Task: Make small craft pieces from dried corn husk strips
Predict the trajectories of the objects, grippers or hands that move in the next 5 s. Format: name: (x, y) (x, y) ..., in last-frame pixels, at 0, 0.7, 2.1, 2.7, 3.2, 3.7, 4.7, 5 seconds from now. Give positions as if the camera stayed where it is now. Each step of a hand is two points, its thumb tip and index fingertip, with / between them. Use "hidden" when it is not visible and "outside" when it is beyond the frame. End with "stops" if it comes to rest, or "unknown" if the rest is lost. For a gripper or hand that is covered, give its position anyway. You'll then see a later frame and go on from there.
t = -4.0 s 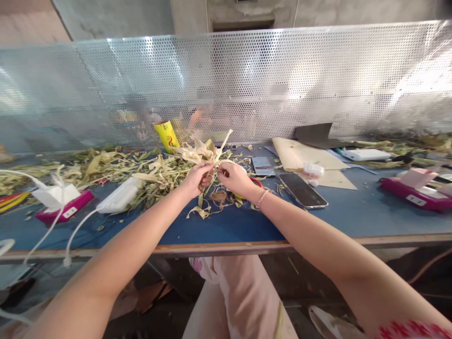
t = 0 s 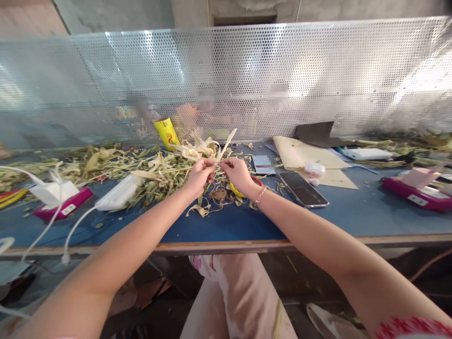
left hand: (216, 168)/(210, 165) (218, 167)/(213, 167) (208, 156)/(206, 164) (217, 162)/(212, 171) (218, 162)/(214, 171) (211, 161)/(208, 168) stops

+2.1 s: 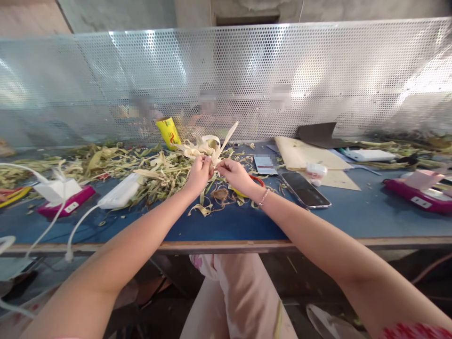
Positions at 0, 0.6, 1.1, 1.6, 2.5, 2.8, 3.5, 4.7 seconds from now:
left hand: (211, 156)/(209, 163) (219, 161)/(215, 171) (221, 161)/(217, 171) (213, 161)/(211, 167) (214, 160)/(209, 167) (214, 160)/(210, 166) (217, 163)/(212, 167) (221, 167)/(221, 167)

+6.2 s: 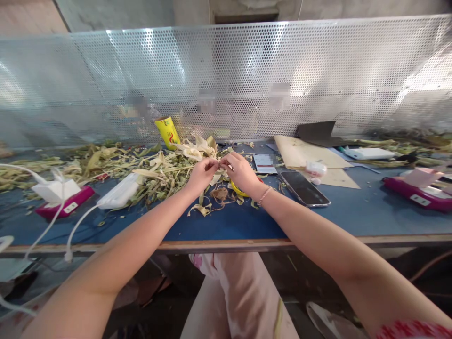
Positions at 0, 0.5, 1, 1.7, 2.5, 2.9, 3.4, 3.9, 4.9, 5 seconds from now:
right hand: (222, 164)/(221, 166) (225, 165)/(222, 167) (225, 164)/(221, 167) (232, 167)/(224, 165) (223, 164)/(220, 169) stops

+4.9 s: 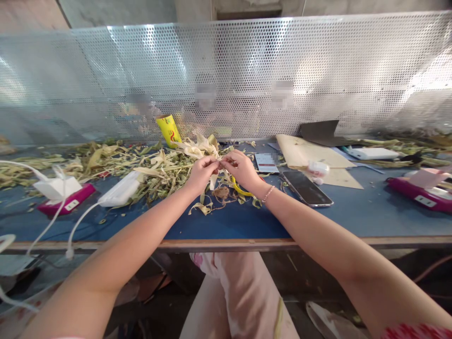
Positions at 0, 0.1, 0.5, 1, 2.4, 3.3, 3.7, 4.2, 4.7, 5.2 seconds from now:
pale dried corn husk strips: (220, 166) (221, 166) (225, 167) (222, 167) (225, 170) (225, 170) (224, 170) (225, 170) (227, 172) (228, 174)
left hand: (220, 164)/(220, 167) (219, 166)/(219, 168) (224, 167)/(221, 167) (223, 165)/(222, 165) (224, 164)/(223, 168) (223, 169)/(222, 167) (224, 169)/(222, 168) (225, 169)/(223, 169) (225, 167)/(228, 169) (225, 169)/(228, 173)
right hand: (223, 163)/(223, 165) (223, 162)/(223, 165) (225, 162)/(224, 164) (224, 161)/(226, 164) (223, 166)/(227, 169) (225, 167)/(228, 169) (224, 168)/(226, 169) (226, 169)/(225, 170) (227, 168)/(226, 166) (228, 172)/(230, 170)

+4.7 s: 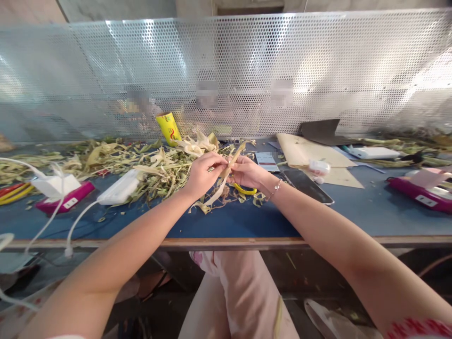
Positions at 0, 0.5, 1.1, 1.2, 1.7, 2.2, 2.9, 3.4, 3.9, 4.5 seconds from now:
left hand: (226, 165)/(229, 168) (225, 168)/(229, 172) (220, 163)/(224, 165) (219, 163)/(223, 164) (221, 163)/(223, 165) (222, 163)/(223, 163) (229, 166)/(223, 163) (228, 165)/(223, 163) (227, 164)/(225, 163) (222, 160)/(221, 161)
right hand: (227, 166)/(226, 165) (229, 170)/(231, 169) (228, 164)/(230, 164) (229, 160)/(231, 162) (224, 156)/(228, 160) (226, 156)/(231, 159) (225, 156)/(229, 159) (224, 157)/(227, 160) (225, 158)/(228, 159) (224, 156)/(231, 150)

